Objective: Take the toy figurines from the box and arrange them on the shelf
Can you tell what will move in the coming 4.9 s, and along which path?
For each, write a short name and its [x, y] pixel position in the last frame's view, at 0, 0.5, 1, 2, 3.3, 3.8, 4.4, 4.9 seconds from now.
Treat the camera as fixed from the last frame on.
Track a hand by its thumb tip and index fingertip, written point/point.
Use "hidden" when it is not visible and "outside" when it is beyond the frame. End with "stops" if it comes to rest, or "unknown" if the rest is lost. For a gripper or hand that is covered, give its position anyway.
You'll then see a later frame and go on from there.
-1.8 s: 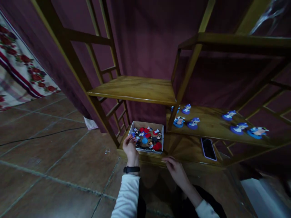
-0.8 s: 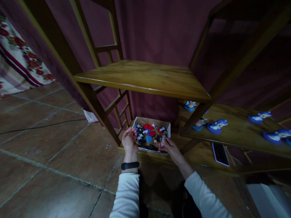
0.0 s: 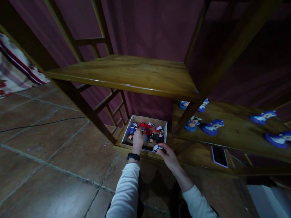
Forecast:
black and white figurine on a blue base: [146, 138] [146, 138] [146, 138] [149, 135] [157, 142] [158, 141] [155, 144] [168, 186]
left hand: [144, 132]/[146, 129] [141, 134]/[142, 131] [140, 136]/[141, 138] [152, 139]/[151, 135] [157, 140]/[157, 141] [159, 142]/[159, 145] [152, 145]/[155, 146] [166, 190]/[169, 191]
right hand: [157, 150]/[157, 146] [158, 150]/[157, 147] [158, 150]/[157, 146] [161, 147]/[160, 143] [161, 146]/[157, 142] [161, 145]/[159, 140] [162, 152]/[161, 143] [175, 204]/[171, 192]

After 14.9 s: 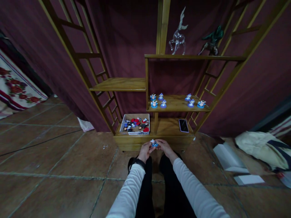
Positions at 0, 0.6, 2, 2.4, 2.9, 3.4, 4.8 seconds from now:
black and white figurine on a blue base: [154, 144] [155, 142] [159, 140] [161, 139] stops
left hand: [152, 142]/[152, 142] [157, 145]/[156, 141] [162, 144]/[159, 139] [163, 144]/[162, 139] stops
right hand: [156, 141]/[155, 142] [159, 143]/[157, 140] [162, 142]/[161, 140] [165, 142]/[164, 139] stops

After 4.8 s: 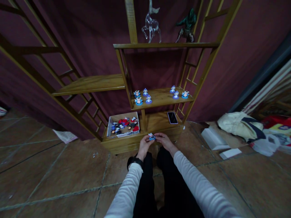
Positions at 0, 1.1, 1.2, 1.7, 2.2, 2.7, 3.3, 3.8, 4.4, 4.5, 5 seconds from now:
black and white figurine on a blue base: [151, 137] [153, 139] [153, 138] [153, 137] [153, 137] [153, 137] [153, 137] [153, 138] [157, 140] stops

